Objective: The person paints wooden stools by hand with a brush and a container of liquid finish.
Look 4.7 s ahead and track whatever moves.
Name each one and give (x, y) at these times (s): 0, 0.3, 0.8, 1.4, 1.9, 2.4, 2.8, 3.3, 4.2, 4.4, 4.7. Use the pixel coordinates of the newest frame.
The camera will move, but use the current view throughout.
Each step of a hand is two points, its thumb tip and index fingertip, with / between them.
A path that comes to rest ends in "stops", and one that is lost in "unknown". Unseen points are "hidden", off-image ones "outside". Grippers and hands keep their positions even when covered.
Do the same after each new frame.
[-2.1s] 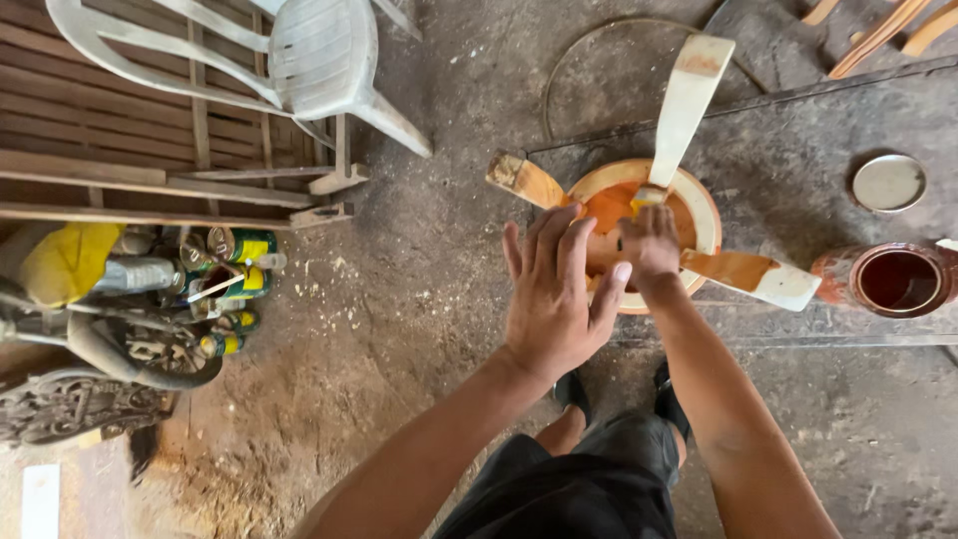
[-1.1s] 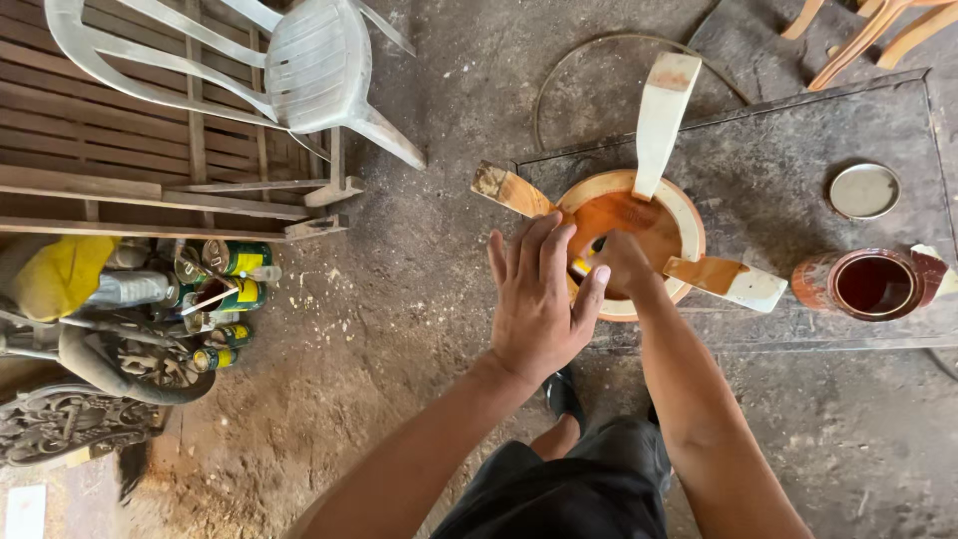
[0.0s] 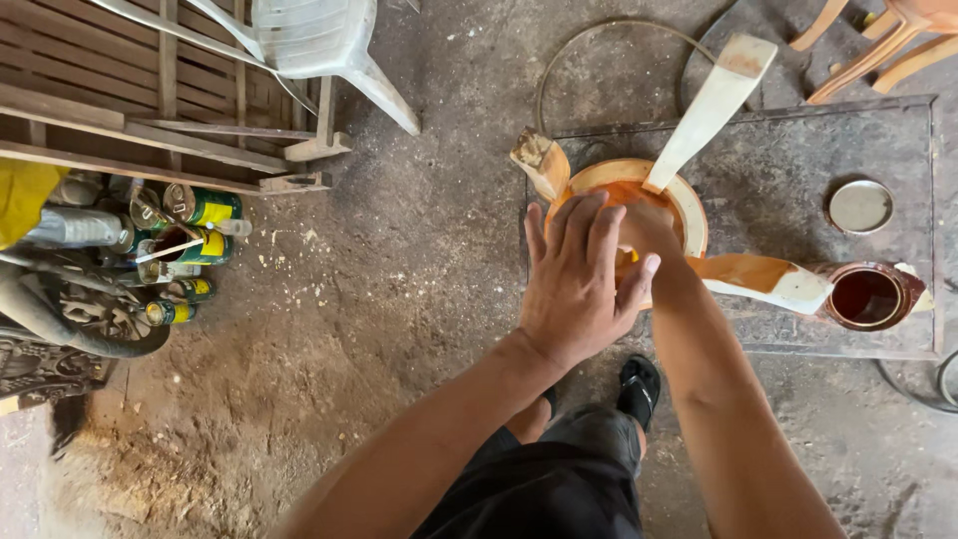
partly varnished wooden stool: (632, 229) (625, 227) (631, 222) (633, 233) (631, 241) (614, 243) (629, 230) (589, 237) (646, 166) (642, 165) (646, 153)
yellow-handled paintbrush: (627, 253) (632, 247) (640, 237) (650, 224) hidden hidden hidden (836, 213) (687, 186) (689, 178) (702, 180)
left hand: (651, 261)/(614, 206) (649, 263)/(612, 204) (645, 261)/(608, 209) (649, 262)/(609, 208) (654, 269)/(620, 208) (656, 271)/(621, 210) (663, 266)/(624, 207) (651, 256)/(617, 201) (731, 193)/(679, 158) (746, 196)/(681, 153) (725, 183)/(656, 131)
right hand: (615, 235)/(621, 216) (589, 252)/(599, 234) (617, 228)/(630, 226) (626, 241)/(622, 232) (585, 230)/(598, 197) (612, 234)/(626, 215) (588, 257)/(598, 243) (823, 227)/(837, 207) (688, 205)/(684, 193) (689, 195)/(686, 183) (682, 192)/(687, 190)

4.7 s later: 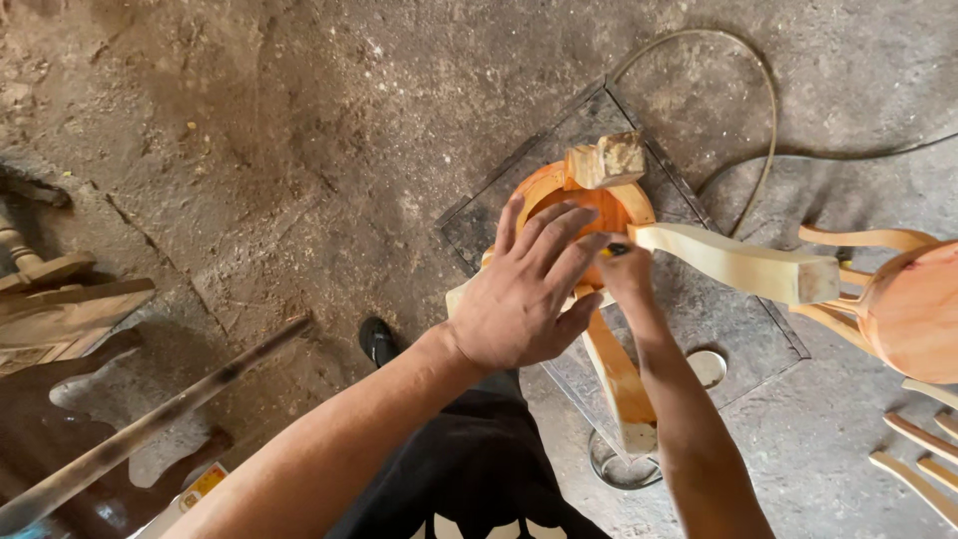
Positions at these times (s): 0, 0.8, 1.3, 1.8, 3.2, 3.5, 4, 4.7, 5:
partly varnished wooden stool: (581, 237) (591, 245) (578, 236) (574, 232) (565, 228) (566, 231) (554, 241) (572, 211) (572, 211)
yellow-handled paintbrush: (611, 250) hidden hidden hidden (616, 253) (633, 290) (644, 291) (653, 441) (651, 424)
left hand: (591, 304)/(600, 234) (591, 300)/(597, 243) (593, 298)/(597, 243) (591, 305)/(590, 238) (573, 294)/(571, 230) (563, 296)/(563, 233) (535, 297)/(540, 238) (577, 224)/(580, 183) (584, 309)/(609, 257)
right hand: (593, 243)/(597, 245) (555, 249)/(558, 223) (554, 231)/(552, 207) (542, 232)/(546, 205) (601, 263)/(608, 253) (629, 290)/(630, 286) (635, 294)/(640, 288) (653, 444)/(658, 447) (647, 425)/(649, 428)

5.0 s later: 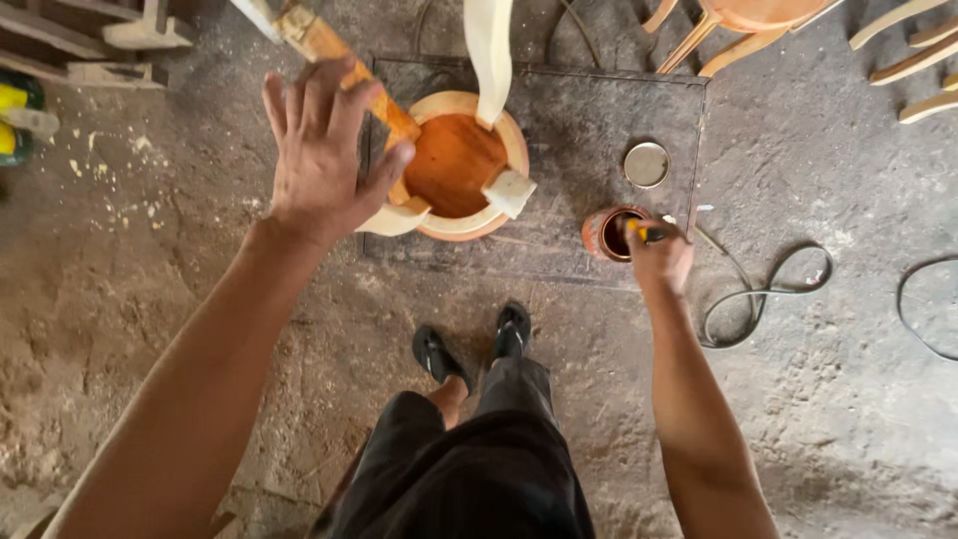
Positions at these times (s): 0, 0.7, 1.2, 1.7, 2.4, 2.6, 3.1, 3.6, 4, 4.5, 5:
partly varnished wooden stool: (455, 165) (455, 165) (458, 177) (453, 176) (427, 174) (425, 171) (425, 171) (425, 171) (425, 171) (430, 165) (408, 190)
yellow-handled paintbrush: (638, 229) (573, 287) (420, 269) (425, 277) (452, 258) (461, 268) (507, 257) (512, 204) (470, 256) (484, 225) (432, 271)
left hand: (405, 145)/(374, 93) (398, 163)/(362, 122) (395, 145)/(347, 80) (400, 157)/(352, 105) (368, 195)/(333, 146) (369, 247)/(359, 202) (304, 179)/(316, 147) (247, 148)/(276, 112) (258, 151)/(279, 116) (453, 229)/(422, 205) (343, 283)/(333, 247)
right hand: (635, 233)/(641, 234) (591, 301)/(591, 295) (420, 283)/(421, 276) (427, 273)/(430, 265) (458, 262)/(452, 253) (452, 270)/(451, 260) (500, 265)/(506, 259) (511, 219)/(509, 212) (467, 260)/(471, 253) (487, 226)/(487, 218) (442, 265)/(443, 259)

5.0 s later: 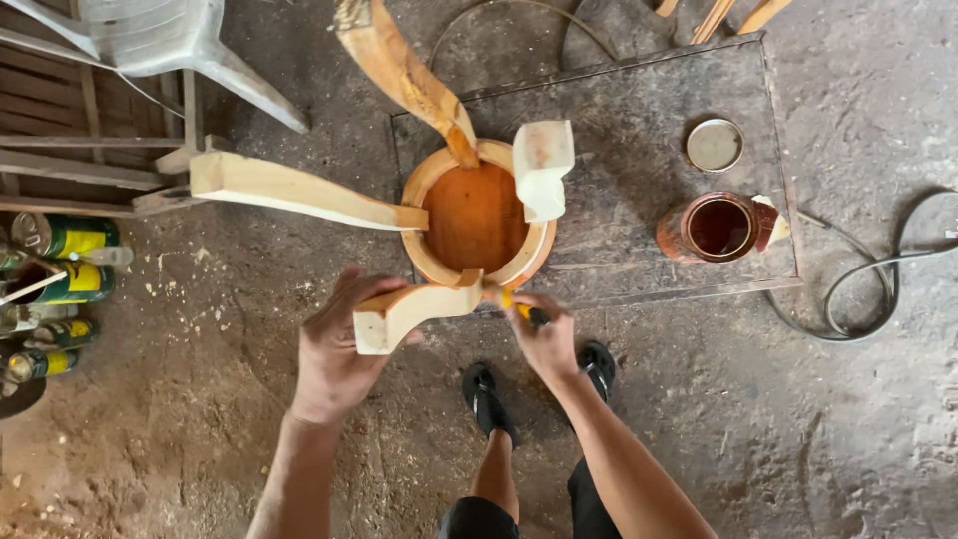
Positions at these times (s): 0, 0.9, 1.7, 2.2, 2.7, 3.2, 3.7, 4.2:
partly varnished wooden stool: (476, 214) (471, 211) (493, 233) (491, 233) (452, 220) (457, 207) (486, 209) (504, 216)
yellow-handled paintbrush: (516, 305) (544, 302) (491, 338) (537, 315) (754, 261) (783, 268) (606, 311) (565, 292)
left hand: (422, 333)/(404, 292) (455, 272)/(379, 186) (463, 263)/(419, 196) (466, 253)/(422, 185) (449, 260)/(405, 192) (445, 256)/(402, 198) (458, 253)/(417, 178) (462, 256)/(422, 179)
right hand: (527, 296)/(527, 289) (551, 296)/(553, 289) (502, 340)/(505, 338) (541, 320)/(545, 316) (758, 257)/(767, 255) (803, 270)/(806, 270) (631, 316)/(629, 312) (573, 291)/(571, 292)

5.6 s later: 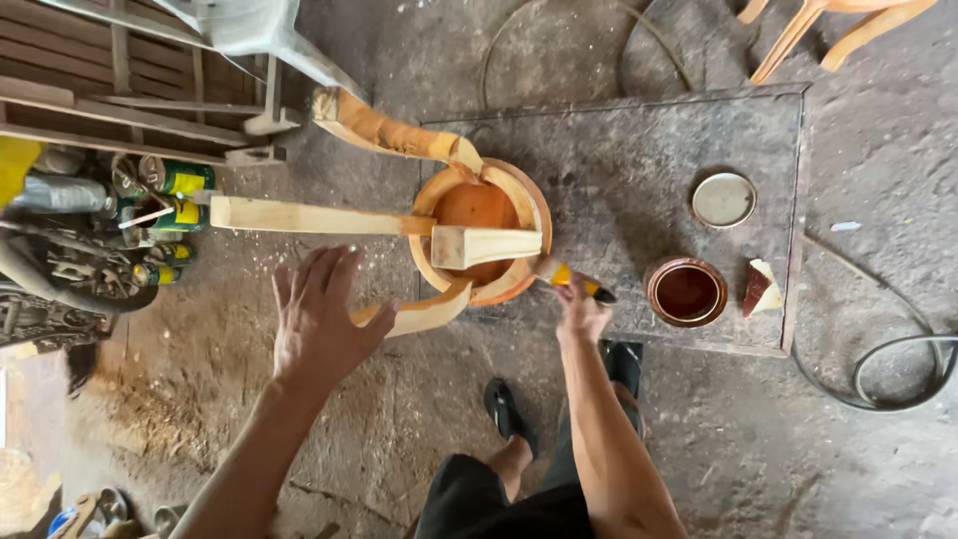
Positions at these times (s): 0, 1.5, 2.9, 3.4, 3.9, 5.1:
partly varnished wooden stool: (476, 232) (492, 183) (466, 195) (467, 229) (399, 278) (418, 231)
yellow-handled paintbrush: (566, 277) (558, 198) (555, 160) (569, 231) (611, 241) (617, 320)
left hand: (391, 310)/(355, 256) (521, 170)/(483, 117) (512, 173)/(478, 118) (526, 155)/(486, 111) (356, 385)/(301, 369) (381, 210)/(376, 191)
right hand: (575, 285)/(579, 281) (565, 188)/(575, 191) (555, 169)/(554, 169) (569, 214)/(571, 214) (577, 236)/(576, 229) (573, 285)/(568, 285)

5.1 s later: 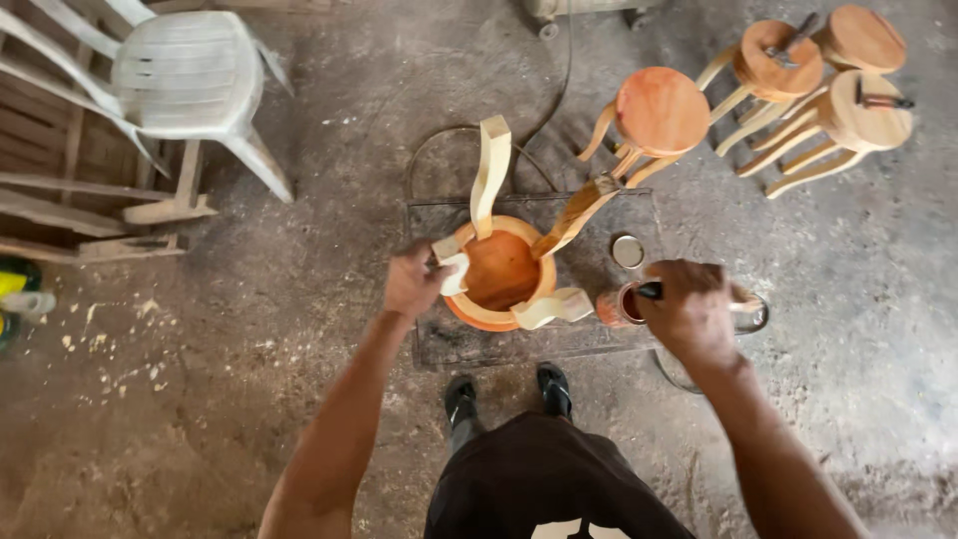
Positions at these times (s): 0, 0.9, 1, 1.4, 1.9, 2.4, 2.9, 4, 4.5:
partly varnished wooden stool: (501, 269) (576, 258) (576, 258) (576, 258) (525, 278) (500, 279) (494, 273) stops
yellow-handled paintbrush: (692, 295) (653, 304) (653, 306) (719, 326) (587, 260) (520, 226) (507, 234) (503, 205) (498, 239)
left hand: (455, 258)/(450, 243) (514, 332)/(493, 306) (513, 346)/(494, 321) (475, 298)/(459, 273) (437, 175)/(394, 154) (459, 180)/(413, 162) (458, 174)/(408, 149) stops
right hand: (651, 283)/(650, 282) (649, 299)/(652, 298) (650, 299)/(654, 299) (736, 322)/(735, 328) (593, 287)/(601, 269) (515, 238)/(512, 225) (510, 260)/(503, 249) (507, 245)/(500, 241) (500, 266)/(493, 259)

